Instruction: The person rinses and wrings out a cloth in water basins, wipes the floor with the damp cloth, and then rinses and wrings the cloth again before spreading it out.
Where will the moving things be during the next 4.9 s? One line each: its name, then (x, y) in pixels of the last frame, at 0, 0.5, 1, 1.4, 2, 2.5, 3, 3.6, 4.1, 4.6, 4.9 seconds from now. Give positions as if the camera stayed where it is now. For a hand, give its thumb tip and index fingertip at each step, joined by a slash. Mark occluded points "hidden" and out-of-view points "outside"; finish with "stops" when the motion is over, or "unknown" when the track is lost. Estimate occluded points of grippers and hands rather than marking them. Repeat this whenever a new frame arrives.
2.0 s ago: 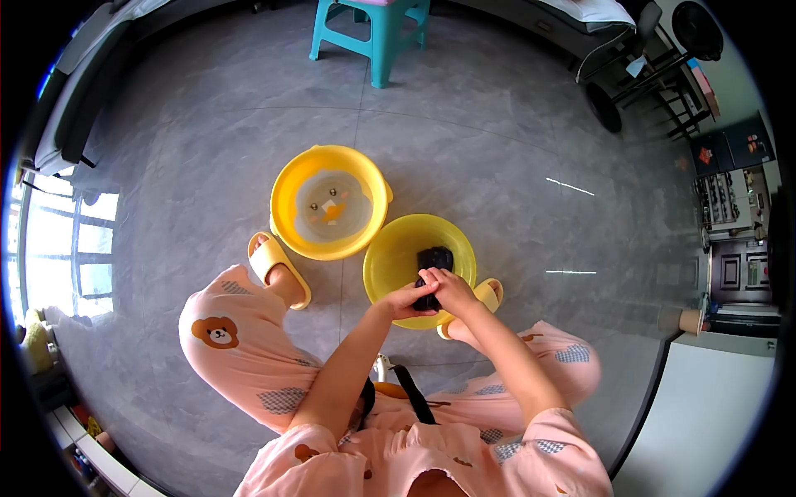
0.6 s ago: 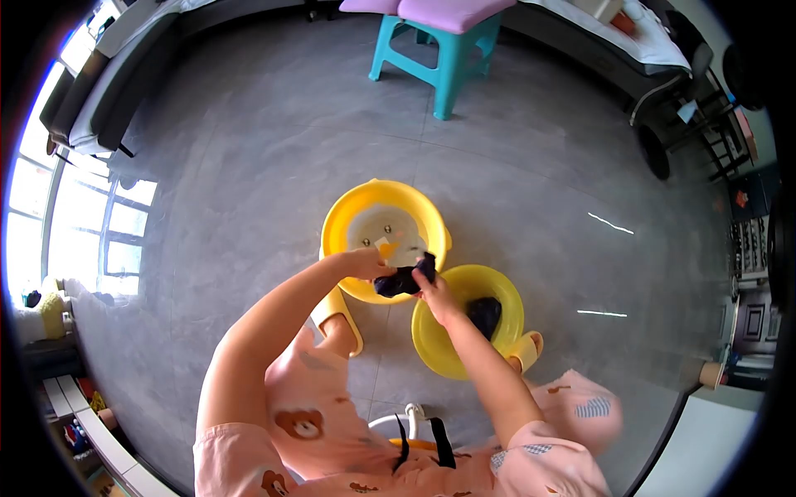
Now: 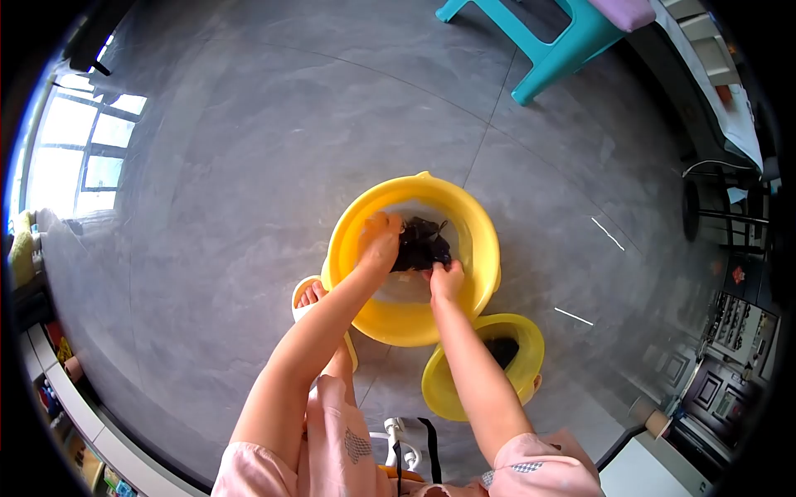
dark navy cloth: (420, 246) (420, 260) (411, 261) (412, 256) (429, 277) (416, 271) (418, 252) (420, 250) (417, 261) (420, 297) (412, 286)
left hand: (395, 237)/(395, 222) (455, 289)/(446, 296) (399, 232)/(392, 231) (399, 239)/(395, 227) (417, 279)/(423, 268) (393, 241)/(390, 240) (394, 240)/(394, 222) (393, 251)/(390, 236) (441, 316)/(445, 302) (407, 246)/(417, 256) (396, 254)/(396, 256)
right hand: (437, 261)/(437, 259) (441, 262)/(422, 255) (422, 295)/(426, 287) (421, 239)/(422, 237) (439, 275)/(444, 271) (466, 248)/(470, 246) (460, 244)/(465, 241) (455, 259)/(459, 255) (457, 260)/(437, 259) (434, 299)/(423, 286) (444, 282)/(435, 284)

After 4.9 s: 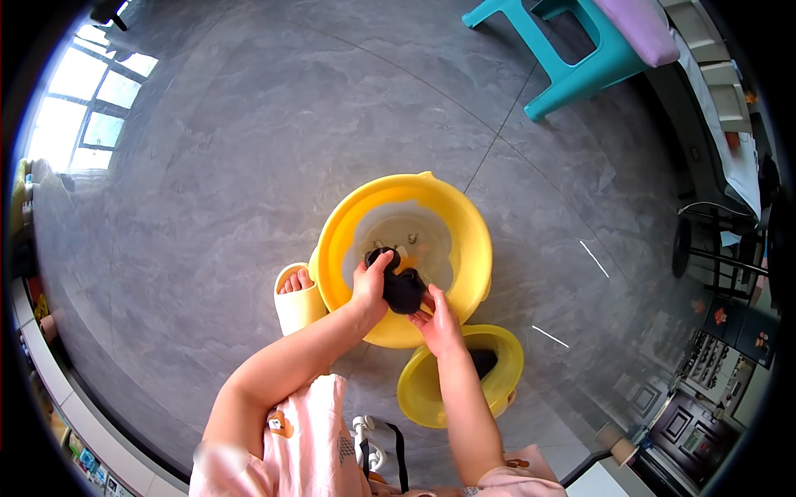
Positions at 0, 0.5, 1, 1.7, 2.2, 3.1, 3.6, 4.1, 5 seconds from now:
dark navy cloth: (400, 286) (411, 295) (409, 304) (411, 294) (415, 302) (184, 404) (199, 482) (231, 482) (241, 495)
left hand: (389, 251)/(388, 253) (409, 263)/(405, 274) (402, 251)/(411, 267) (401, 296)/(401, 289) (413, 292)/(413, 285) (174, 410)/(158, 388) (174, 486)/(175, 476) (219, 480)/(216, 476) (230, 495)/(224, 490)
right hand: (433, 286)/(423, 286) (421, 299)/(417, 286) (413, 301)/(416, 289) (410, 292)/(414, 287) (401, 314)/(405, 309) (179, 403)/(179, 388) (202, 481)/(192, 466) (224, 478)/(226, 473) (252, 472)/(250, 473)

